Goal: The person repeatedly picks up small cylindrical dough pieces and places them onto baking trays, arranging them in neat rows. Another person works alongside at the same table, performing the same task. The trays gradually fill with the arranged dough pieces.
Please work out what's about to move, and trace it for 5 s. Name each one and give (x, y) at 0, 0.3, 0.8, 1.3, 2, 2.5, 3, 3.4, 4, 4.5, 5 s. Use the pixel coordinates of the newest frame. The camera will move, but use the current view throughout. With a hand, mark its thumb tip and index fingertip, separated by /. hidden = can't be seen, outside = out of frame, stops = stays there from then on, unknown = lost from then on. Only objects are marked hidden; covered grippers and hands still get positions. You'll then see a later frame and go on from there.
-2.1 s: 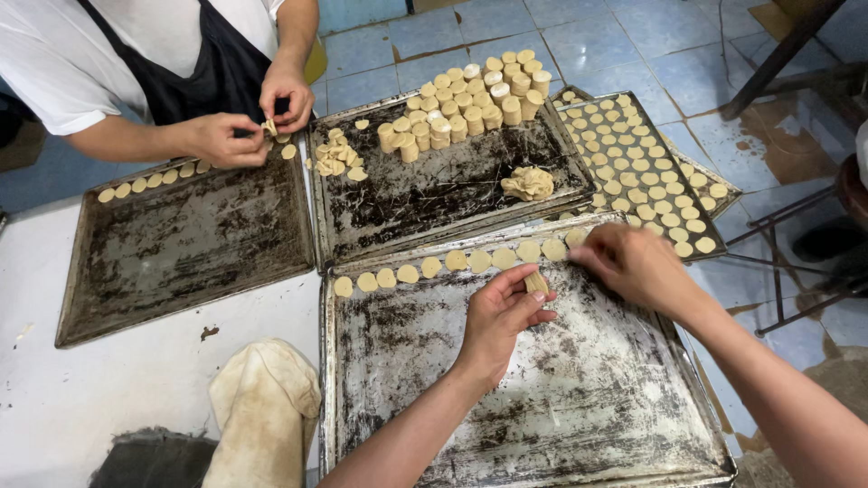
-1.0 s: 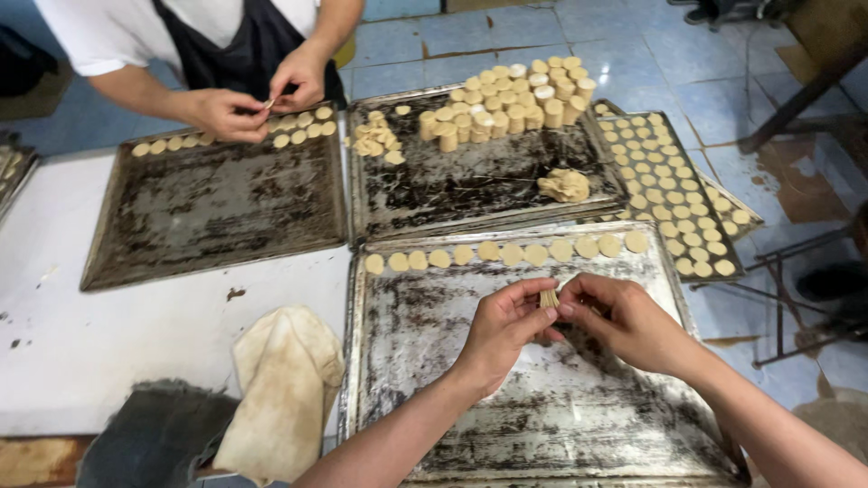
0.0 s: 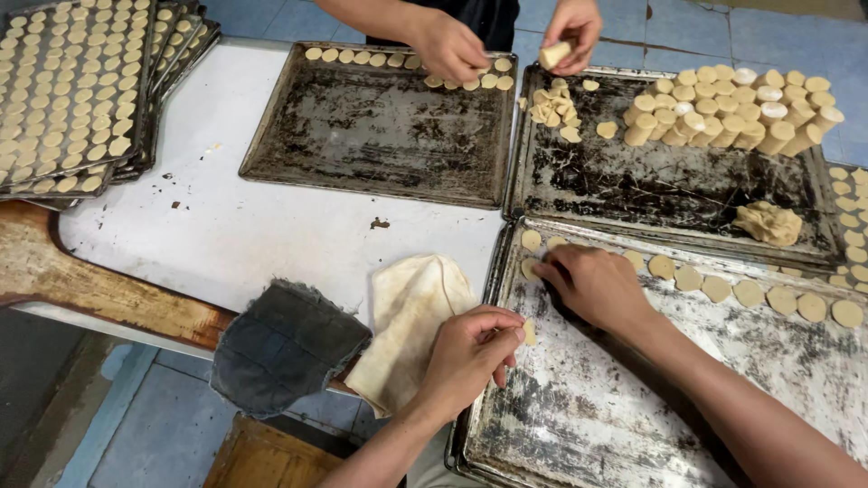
short stack of dough slices: (528, 332) (519, 321) (544, 310) (570, 315) (611, 323) (612, 324) hidden hidden hidden hidden hidden
round dough slice: hidden (548, 298) (559, 278) stops
left hand: (520, 336)/(527, 330) (531, 331)/(535, 310) (547, 320)/(550, 293) (570, 323)/(569, 323) (598, 323)/(603, 330) (602, 324)/(609, 333) (643, 335)/(653, 338) (590, 302)/(605, 286) (588, 343)/(589, 338) (574, 345)/(568, 334) (462, 314)/(455, 305)
right hand: (538, 267)/(550, 268) (550, 302)/(551, 300) (571, 298)/(569, 299) (586, 327)/(584, 331) (645, 319)/(630, 325) (631, 326)/(623, 333) (667, 308)/(667, 319) (670, 295)/(674, 301) (618, 302)/(619, 297) (792, 230)/(776, 211) (743, 237)/(746, 203)

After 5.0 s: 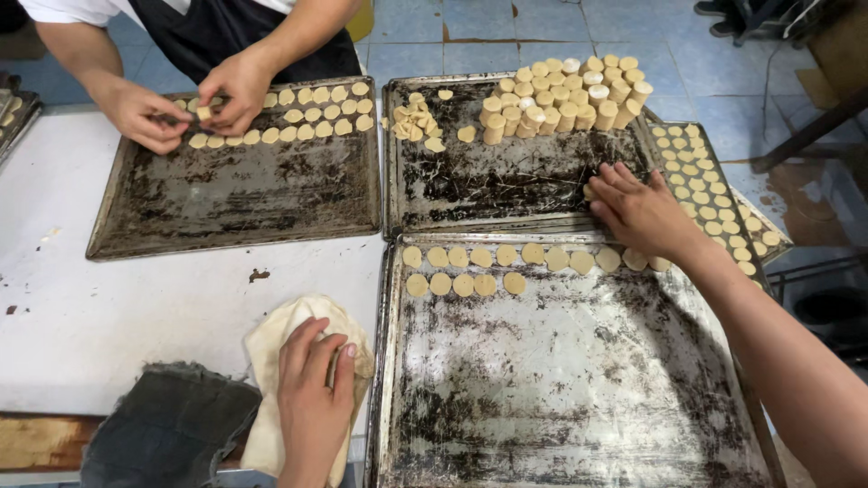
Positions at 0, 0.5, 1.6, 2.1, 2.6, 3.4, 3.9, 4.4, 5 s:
sliced dough cylinder: (627, 114) (628, 113) (537, 337) (533, 340) (560, 329) (595, 336) (619, 327) (661, 329) (661, 319)
left hand: (347, 351)/(340, 343) (358, 350)/(351, 342) (536, 349)/(537, 316) (536, 345)/(536, 322) (562, 335)/(558, 308) (594, 341)/(592, 318) (612, 336)/(612, 309) (650, 341)/(657, 317) (649, 331)/(649, 301)
right hand: (592, 207)/(589, 175) (622, 136)/(641, 100) (560, 342)/(552, 334) (559, 320)/(554, 325) (591, 297)/(594, 298) (609, 329)/(603, 333) (642, 299)/(641, 298) (651, 283)/(649, 280) (673, 315)/(664, 309)

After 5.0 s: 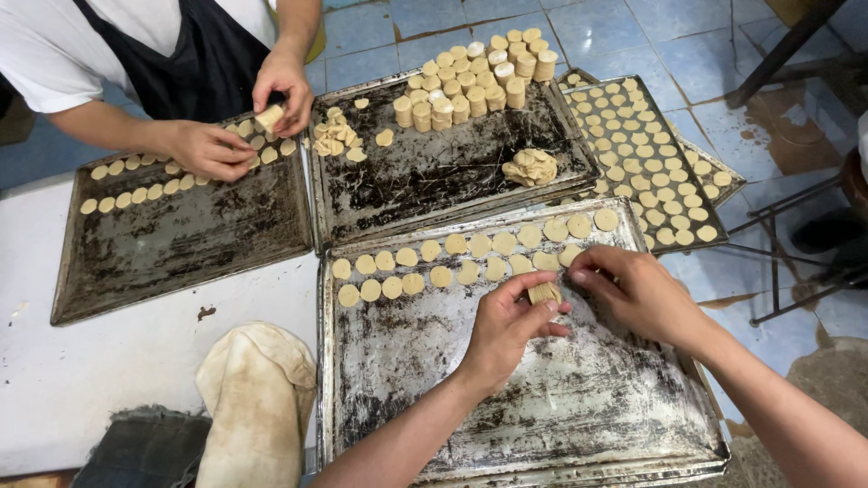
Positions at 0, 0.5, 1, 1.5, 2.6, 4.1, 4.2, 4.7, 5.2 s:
sliced dough cylinder: (544, 294) (550, 297) (541, 314) (422, 386) (326, 391) (374, 369) (379, 366) (406, 363) (422, 353)
round dough slice: hidden hidden hidden (480, 327) (343, 328) stops
left hand: (552, 306)/(556, 276) (553, 307)/(557, 277) (545, 325)/(552, 295) (419, 396)/(432, 363) (337, 402)/(340, 370) (374, 380)/(371, 352) (378, 374)/(376, 364) (404, 370)/(405, 372) (423, 361)/(420, 369)
right hand: (574, 286)/(570, 280) (577, 283)/(587, 283) (579, 297)/(595, 291) (485, 326)/(491, 329) (352, 355)/(362, 351) (414, 328)/(430, 323) (404, 350)/(419, 345) (422, 346)/(430, 345) (464, 306)/(476, 305)

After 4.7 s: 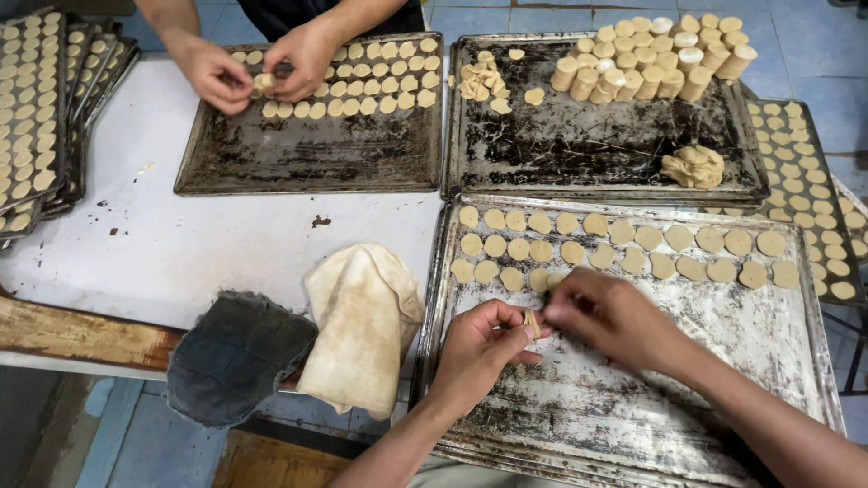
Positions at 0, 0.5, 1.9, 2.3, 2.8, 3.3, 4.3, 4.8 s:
sliced dough cylinder: (532, 323) (555, 318) hidden hidden hidden hidden hidden hidden
sliced dough cylinder: hidden (699, 82) (699, 82) (699, 82) (699, 82) (691, 85) (657, 334) (686, 333)
left hand: (531, 330)/(530, 332) (554, 326)/(549, 332) (636, 333)/(645, 328) (641, 352)/(639, 345) (397, 320)/(375, 282) (377, 318)/(355, 279) (670, 353)/(671, 324) (698, 346)/(698, 320)
right hand: (553, 311)/(557, 313) (603, 284)/(611, 286) (666, 296)/(673, 302) (666, 295)/(711, 315) (711, 150)/(733, 146) (676, 105)/(692, 85) (691, 353)/(688, 350) (725, 325)/(723, 324)

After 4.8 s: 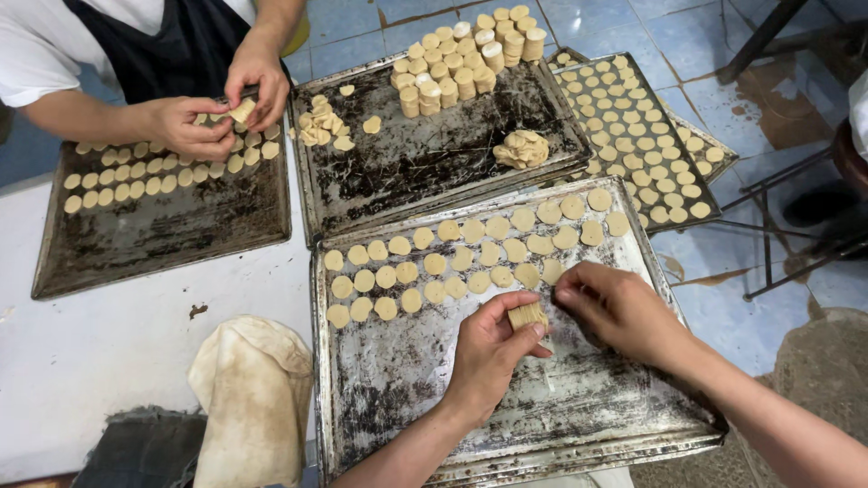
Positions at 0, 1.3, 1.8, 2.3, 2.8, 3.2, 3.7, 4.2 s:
sliced dough cylinder: (528, 317) (575, 306) (542, 345) (449, 377) (344, 425) (325, 429) (340, 396) (351, 392)
round dough slice: hidden hidden hidden hidden (388, 379) (333, 350) stops
left hand: (539, 326)/(541, 299) (584, 316)/(592, 289) (547, 359)/(552, 319) (454, 397)/(457, 362) (343, 432)/(353, 424) (329, 432)/(337, 426) (347, 412)/(345, 377) (363, 406)/(360, 372)
right hand: (561, 297)/(564, 296) (630, 258)/(649, 259) (613, 295)/(630, 294) (482, 379)/(485, 376) (399, 371)/(407, 370) (352, 359)/(356, 354) (368, 406)/(374, 393) (399, 341)/(411, 329)

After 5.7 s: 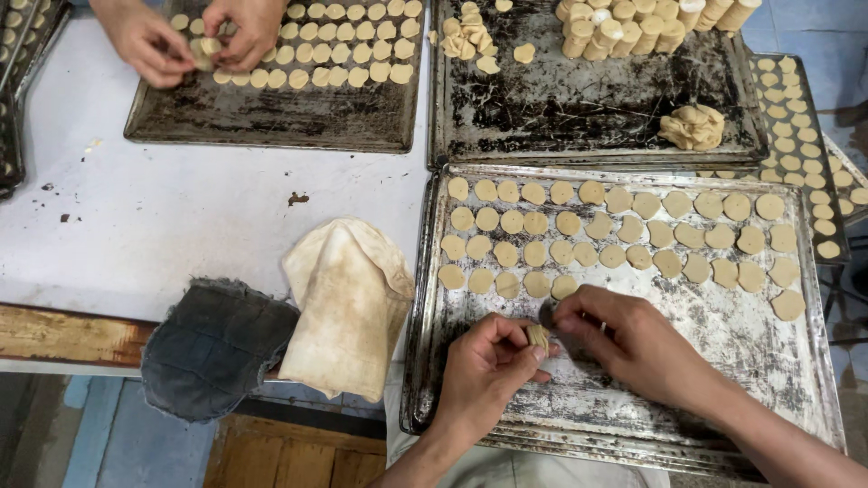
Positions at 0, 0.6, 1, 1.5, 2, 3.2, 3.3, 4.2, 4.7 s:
sliced dough cylinder: (537, 338) (548, 334) (540, 338) (570, 344) (579, 340) (659, 351) (661, 354) hidden hidden
left hand: (537, 351)/(532, 348) (552, 345)/(547, 344) (541, 349)/(538, 351) (573, 359)/(571, 359) (573, 351)/(573, 353) (652, 362)/(651, 367) (662, 359)/(659, 364) outside/(644, 435) (657, 398)/(615, 349)
right hand: (568, 329)/(559, 316) (598, 313)/(598, 302) (634, 386)/(609, 349) (603, 348)/(602, 342) (625, 314)/(620, 313) (683, 346)/(674, 345) (716, 307)/(726, 303) (742, 357)/(763, 357) (604, 315)/(612, 304)

